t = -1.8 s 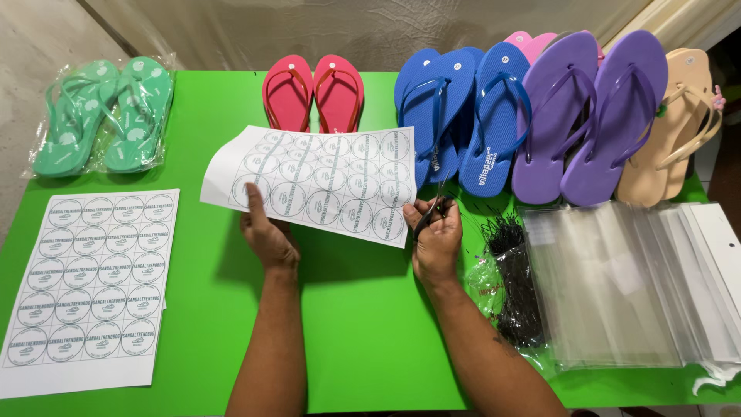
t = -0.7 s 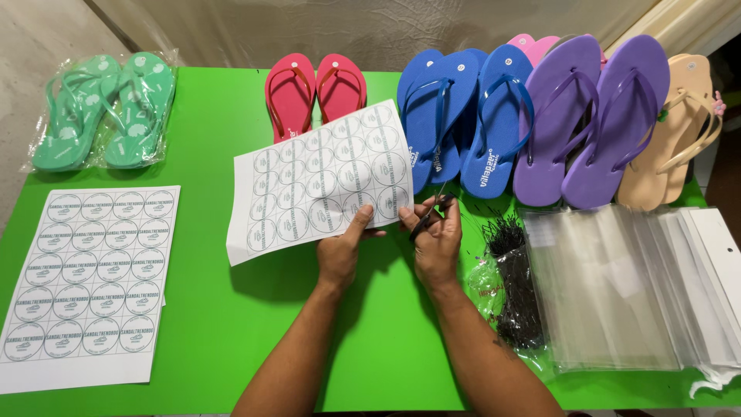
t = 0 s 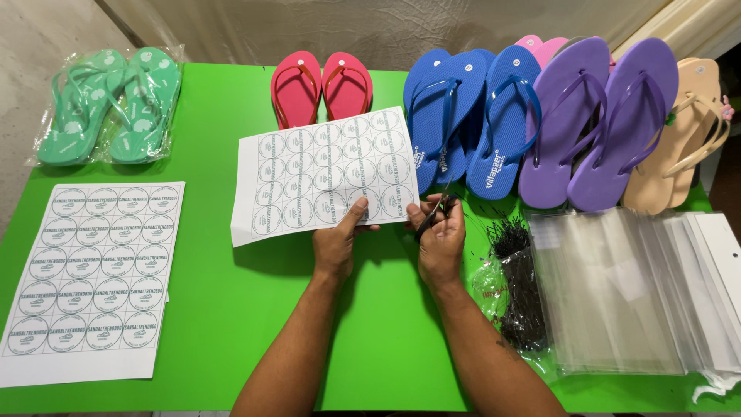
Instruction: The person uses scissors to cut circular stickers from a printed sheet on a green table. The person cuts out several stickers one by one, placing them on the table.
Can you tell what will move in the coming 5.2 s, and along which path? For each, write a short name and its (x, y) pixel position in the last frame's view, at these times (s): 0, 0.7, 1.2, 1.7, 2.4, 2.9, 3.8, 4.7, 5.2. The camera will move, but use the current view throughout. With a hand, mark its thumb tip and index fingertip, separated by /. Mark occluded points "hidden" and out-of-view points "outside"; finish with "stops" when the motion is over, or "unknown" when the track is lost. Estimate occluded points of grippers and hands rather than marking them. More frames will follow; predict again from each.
black-handled scissors: (438, 208) (384, 252) (390, 251) stops
left hand: (362, 202)/(357, 191) (352, 198)/(346, 186) (364, 206)/(364, 199) stops
right hand: (412, 207)/(430, 197) (377, 267)/(374, 283) (379, 260)/(377, 281) (381, 258)/(379, 282) (383, 257)/(382, 283) (380, 258)/(384, 285) stops

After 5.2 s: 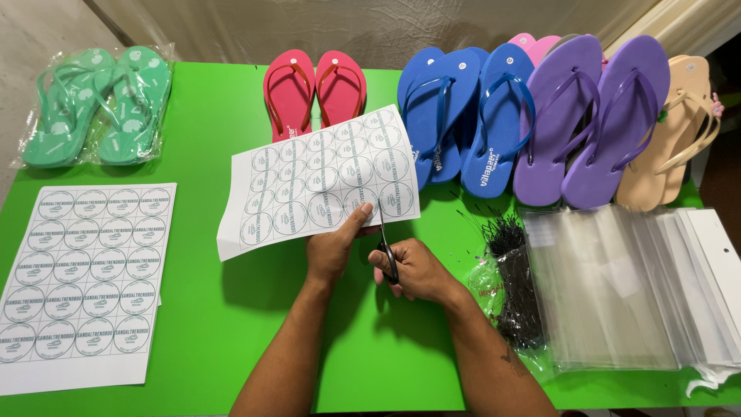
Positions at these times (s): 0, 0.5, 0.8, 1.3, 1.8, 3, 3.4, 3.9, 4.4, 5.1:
left hand: (365, 206)/(362, 194) (364, 207)/(363, 198) (364, 206)/(360, 197) (364, 208)/(362, 199) (371, 213)/(372, 206) (369, 212)/(369, 205) (369, 213)/(367, 205) (367, 212)/(366, 201) (363, 209)/(360, 199) (360, 221)/(360, 213)

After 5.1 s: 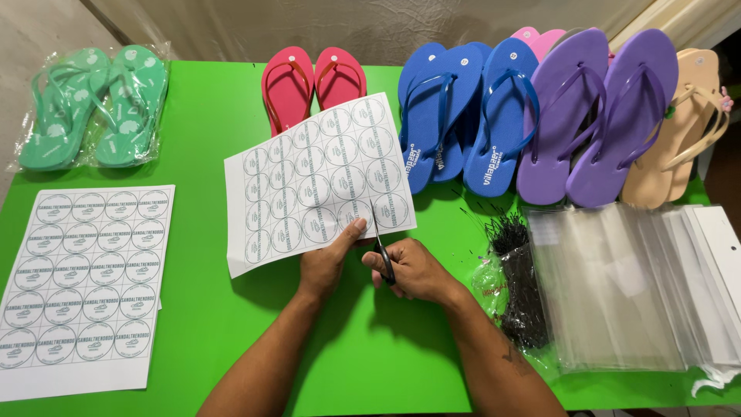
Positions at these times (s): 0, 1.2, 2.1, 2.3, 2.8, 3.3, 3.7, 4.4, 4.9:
printed sheet of circular stickers: (316, 185) (327, 192) (326, 192) (327, 191) (327, 191) (337, 196) stops
left hand: (359, 224)/(359, 216) (367, 235)/(369, 231) (366, 234)/(367, 227) (366, 234)/(367, 228) (358, 229)/(356, 218) (368, 240)/(370, 236) stops
right hand: (366, 258)/(384, 284) (375, 258)/(386, 285) (373, 256)/(385, 284) (373, 257)/(386, 285) (372, 256)/(385, 284) (380, 249)/(385, 280) stops

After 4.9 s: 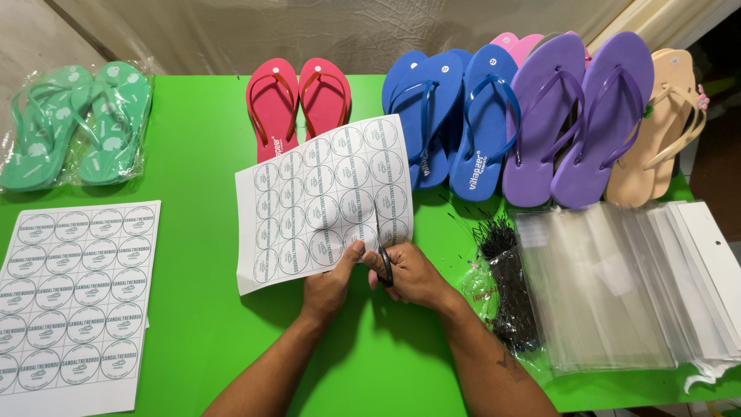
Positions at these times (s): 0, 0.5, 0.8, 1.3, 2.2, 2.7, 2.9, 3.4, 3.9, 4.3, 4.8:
printed sheet of circular stickers: (325, 204) (325, 203) (333, 207) (333, 208) (332, 209) (332, 209) (332, 209) (339, 214) stops
black-handled scissors: (382, 249) (381, 248) (389, 244) (391, 245) (389, 244) (389, 244) (389, 244) (396, 241) stops
left hand: (357, 246)/(359, 240) (356, 246)/(358, 239) (367, 252)/(375, 252) (369, 252)/(375, 251) (364, 253)/(370, 247) (364, 254)/(369, 247) (365, 253)/(370, 247) (373, 260)/(373, 250) stops
right hand: (369, 256)/(379, 286) (368, 256)/(378, 286) (376, 251)/(381, 281) (377, 251)/(385, 282) (374, 251)/(386, 281) (374, 251)/(385, 281) (373, 252)/(386, 281) (384, 246)/(399, 276) stops

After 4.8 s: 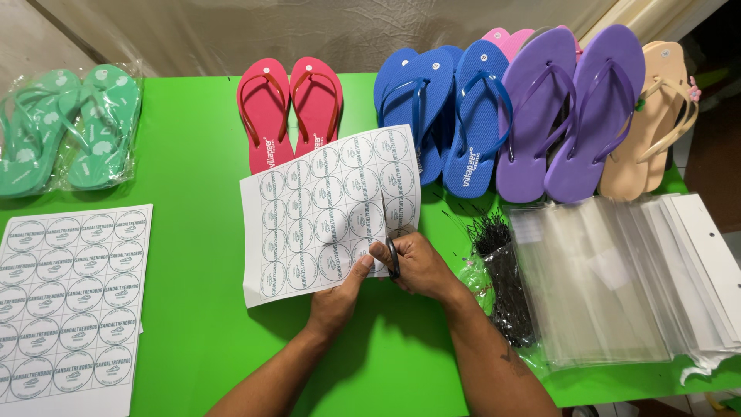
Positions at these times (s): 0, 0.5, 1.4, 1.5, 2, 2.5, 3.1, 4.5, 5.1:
printed sheet of circular stickers: (331, 214) (334, 218) (340, 221) (339, 221) (339, 221) (340, 209) (328, 215) (308, 249) (308, 250)
black-handled scissors: (389, 240) (394, 238) (397, 238) (397, 238) (396, 236) (399, 235) (383, 246) (376, 264) (376, 262)
left hand: (366, 260)/(368, 253) (371, 265)/(373, 256) (376, 268)/(376, 259) (375, 268)/(375, 258) (376, 270)/(379, 260) (426, 356)/(390, 360) (326, 182)/(308, 148) (330, 206)/(333, 188) (328, 191)/(318, 196)
right hand: (376, 247)/(391, 276) (380, 244)/(396, 274) (383, 242)/(401, 272) (383, 242)/(401, 272) (383, 241)/(399, 272) (382, 242)/(409, 267) (367, 266)/(383, 281) (363, 281)/(394, 290) (361, 279)/(395, 288)

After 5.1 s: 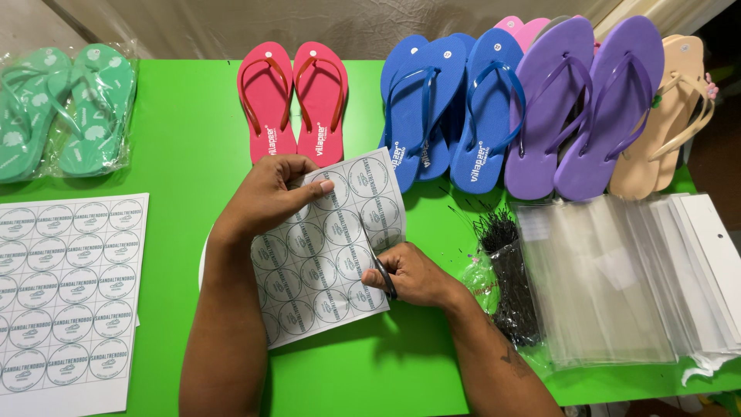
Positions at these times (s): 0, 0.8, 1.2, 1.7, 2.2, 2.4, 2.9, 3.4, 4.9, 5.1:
left hand: (330, 187)/(319, 191) (328, 185)/(319, 189) (329, 186)/(320, 189) (329, 185)/(320, 187) (340, 203)/(330, 190) (341, 204)/(333, 192) (341, 203)/(332, 194) (339, 200)/(331, 200) (345, 207)/(337, 209) (345, 207)/(336, 210)
right hand: (362, 278)/(397, 287) (361, 276)/(388, 289) (362, 276)/(389, 289) (361, 276)/(388, 289) (362, 278)/(386, 290) (362, 275)/(379, 288) (361, 276)/(380, 288) (361, 275)/(387, 289) stops

